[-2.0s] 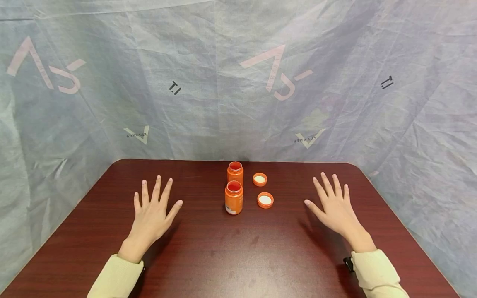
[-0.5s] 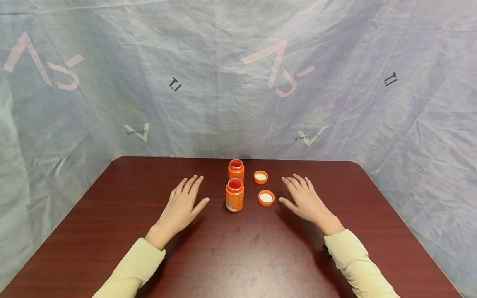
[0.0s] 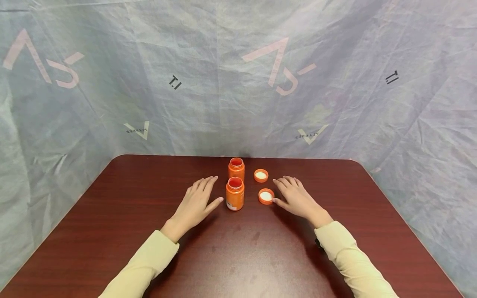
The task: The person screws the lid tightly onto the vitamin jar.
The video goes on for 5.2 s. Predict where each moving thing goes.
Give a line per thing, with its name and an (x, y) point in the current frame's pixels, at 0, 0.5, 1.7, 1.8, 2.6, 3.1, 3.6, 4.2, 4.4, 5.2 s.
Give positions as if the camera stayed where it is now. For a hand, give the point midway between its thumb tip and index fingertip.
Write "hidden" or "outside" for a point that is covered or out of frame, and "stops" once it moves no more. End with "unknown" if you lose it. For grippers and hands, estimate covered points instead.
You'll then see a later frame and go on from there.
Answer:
orange jar lid: (266, 196) (266, 196) (266, 196) (266, 196) (268, 190) (264, 188) (258, 184) (253, 184) stops
left hand: (220, 188) (230, 189) (234, 191) (234, 191) (235, 194) (235, 195) (235, 199) stops
right hand: (274, 191) (268, 194) (268, 198) (268, 197) (268, 192) (265, 188) (258, 185) (253, 184) stops

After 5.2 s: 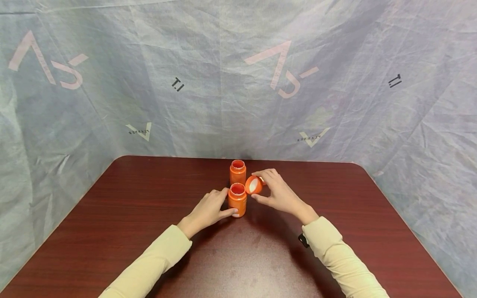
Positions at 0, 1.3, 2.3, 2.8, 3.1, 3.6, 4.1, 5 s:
orange jar lid: (253, 185) (244, 184) (238, 187) stops
right hand: (253, 187) (247, 186) (239, 190) stops

